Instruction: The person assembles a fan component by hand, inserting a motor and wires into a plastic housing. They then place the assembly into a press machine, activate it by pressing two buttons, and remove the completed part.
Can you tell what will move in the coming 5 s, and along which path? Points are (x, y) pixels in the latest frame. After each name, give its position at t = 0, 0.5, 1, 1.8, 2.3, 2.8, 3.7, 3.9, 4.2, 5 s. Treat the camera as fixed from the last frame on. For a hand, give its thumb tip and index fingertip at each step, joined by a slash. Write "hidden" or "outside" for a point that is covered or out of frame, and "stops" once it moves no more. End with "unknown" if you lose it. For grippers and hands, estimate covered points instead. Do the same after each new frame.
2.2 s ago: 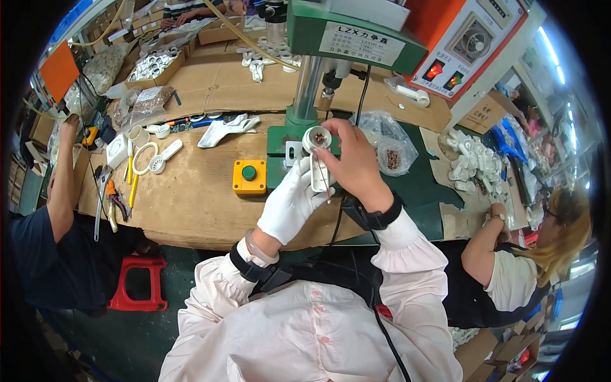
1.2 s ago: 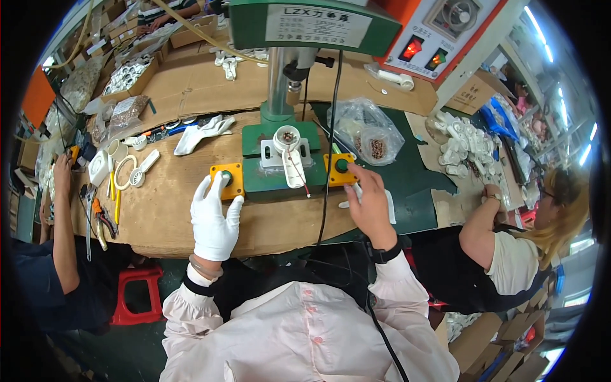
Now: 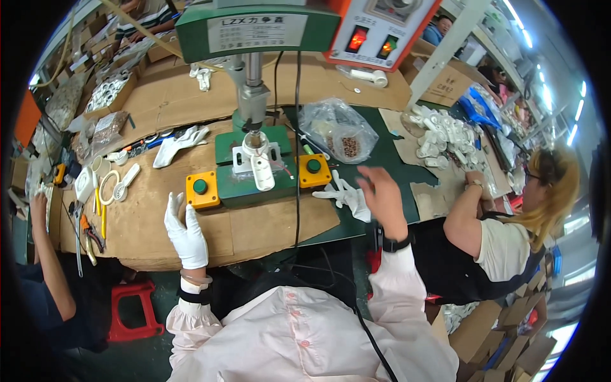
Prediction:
right hand: (360, 180)/(361, 172) (346, 148)/(346, 150) (344, 147)/(343, 148) (262, 136)/(264, 132) (265, 138)/(260, 134) (329, 181)/(328, 158) (333, 207)/(338, 198) (333, 205)/(339, 196) (334, 208)/(342, 197) (345, 205)/(348, 197)

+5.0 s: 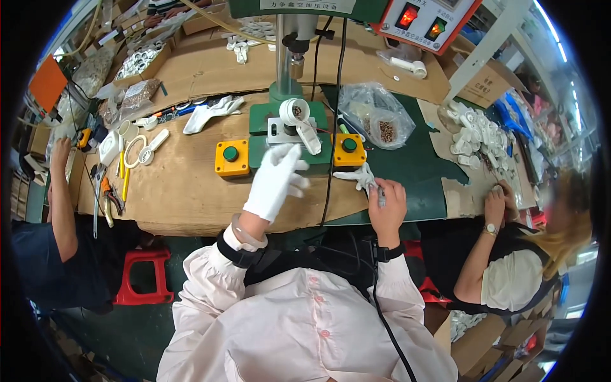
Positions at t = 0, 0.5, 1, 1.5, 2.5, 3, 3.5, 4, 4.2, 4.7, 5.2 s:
white plastic fan housing with motor: (302, 125) (293, 122) (255, 81) (256, 71) (257, 48) stops
white plastic fan housing with motor: hidden (444, 180) (444, 180) (444, 180) (326, 180) (320, 192) (320, 197) (318, 194) stops
left hand: (296, 148)/(294, 150) (291, 136)/(282, 145) (245, 96)/(239, 97) (221, 67)/(225, 69) (299, 163)/(326, 158) (300, 172)/(327, 170) (299, 174)/(325, 174) (300, 173)/(324, 170) (300, 172)/(322, 167) (299, 171)/(320, 163) (297, 169)/(317, 161)
right hand: (374, 189)/(378, 181) (373, 187)/(376, 182) (373, 192)/(376, 185) (382, 194)/(390, 185) (333, 206)/(346, 179) (345, 174)/(337, 161) (331, 183)/(322, 170) (324, 181)/(319, 169) (323, 180)/(319, 169) (321, 179)/(319, 169) (318, 177)/(318, 167)

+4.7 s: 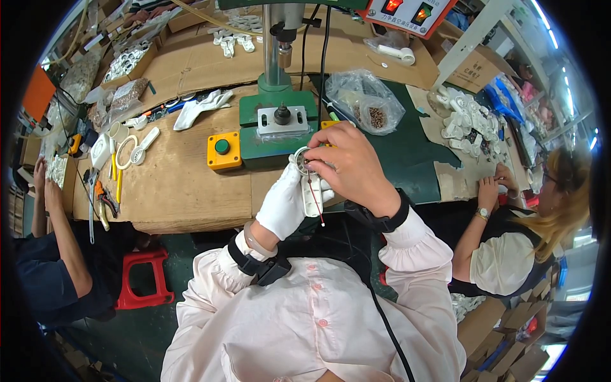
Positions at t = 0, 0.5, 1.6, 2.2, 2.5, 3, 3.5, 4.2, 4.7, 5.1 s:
white plastic fan housing with motor: (310, 181) (309, 180) (285, 120) stops
left hand: (291, 161)/(312, 152) (289, 159)/(309, 151) (278, 130)/(295, 120) (232, 163)/(218, 141) (229, 167)/(215, 145) (197, 170)/(186, 157) (197, 171)/(185, 158) (209, 172)/(193, 156) stops
right hand: (313, 168)/(311, 157) (311, 166)/(310, 155) (288, 113)/(283, 86) (351, 146)/(349, 128) (356, 140)/(353, 125) (366, 118)/(366, 118) (373, 116)/(372, 113) (315, 102)/(311, 96) (291, 96)/(292, 92) (290, 99)/(290, 96)

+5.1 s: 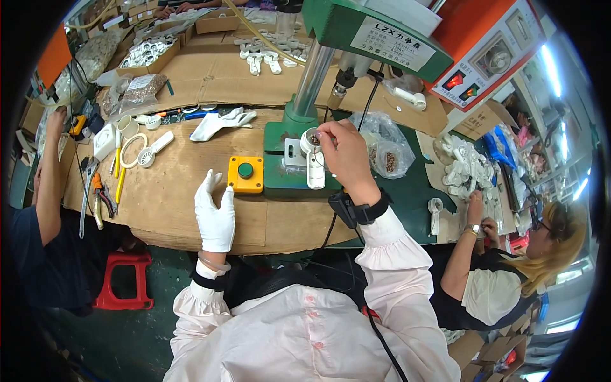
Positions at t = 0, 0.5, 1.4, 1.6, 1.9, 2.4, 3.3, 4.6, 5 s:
left hand: (226, 192)/(210, 171) (226, 192)/(210, 171) (251, 200)/(237, 174) (247, 201)/(235, 174) (284, 184)/(274, 162) (297, 163)/(318, 162) (319, 179)/(320, 169) (251, 81)/(254, 83) (208, 155)/(218, 144)
right hand: (319, 135)/(320, 131) (342, 139)/(337, 129) (357, 208)/(368, 189) (366, 217)/(376, 201) (366, 217)/(373, 204) (365, 217)/(372, 205) unknown

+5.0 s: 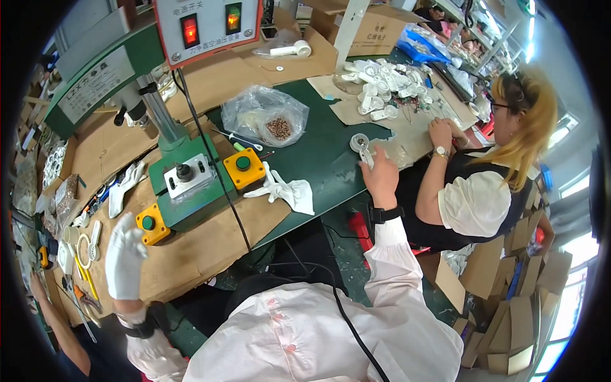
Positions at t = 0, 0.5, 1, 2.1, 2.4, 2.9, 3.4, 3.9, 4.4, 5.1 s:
white plastic fan housing with motor: (364, 151) (226, 210) (222, 231) (228, 236) (228, 235) (216, 225) (212, 228) (223, 234) (227, 235) (229, 237)
left hand: (117, 229)/(124, 213) (195, 205)/(221, 180) (193, 212)/(217, 194) (207, 212)/(226, 193) (205, 213)/(223, 192) (189, 210)/(204, 187) (187, 213)/(201, 189) (199, 215)/(213, 191) (205, 215)/(216, 194) (206, 217)/(222, 196)
right hand: (364, 163)/(375, 148) (248, 224)/(246, 188) (232, 206)/(217, 203) (232, 219)/(222, 212) (230, 218)/(222, 211) (243, 251)/(226, 249) (246, 263)/(235, 265) (228, 216)/(218, 208) (229, 220)/(222, 214) (230, 222)/(222, 214)

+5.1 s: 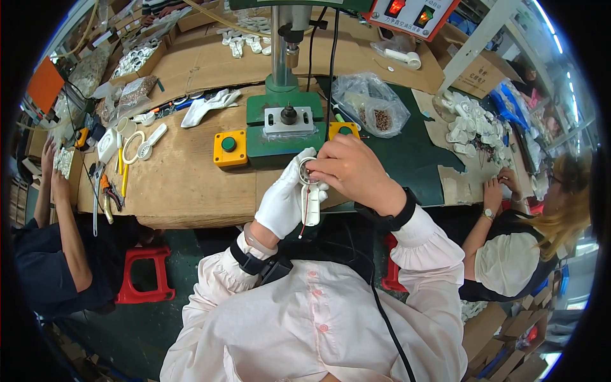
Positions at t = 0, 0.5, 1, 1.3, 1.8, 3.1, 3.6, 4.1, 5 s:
white plastic fan housing with motor: (310, 190) (300, 182) (308, 190) (307, 190) (308, 190) (303, 184) stops
left hand: (292, 164)/(312, 153) (280, 157)/(303, 146) (288, 163)/(313, 155) (289, 163)/(314, 156) (290, 161)/(313, 154) (283, 158)/(311, 150) (278, 155)/(302, 146) (278, 154)/(301, 144) (283, 158)/(306, 150)
right hand: (316, 178)/(313, 168) (307, 231)/(298, 226) (331, 179)/(318, 167) (327, 180)/(317, 168) (314, 177)/(312, 167) (319, 172)/(313, 162) (309, 228)/(300, 223) (315, 225)/(313, 220) (315, 178)/(311, 145)

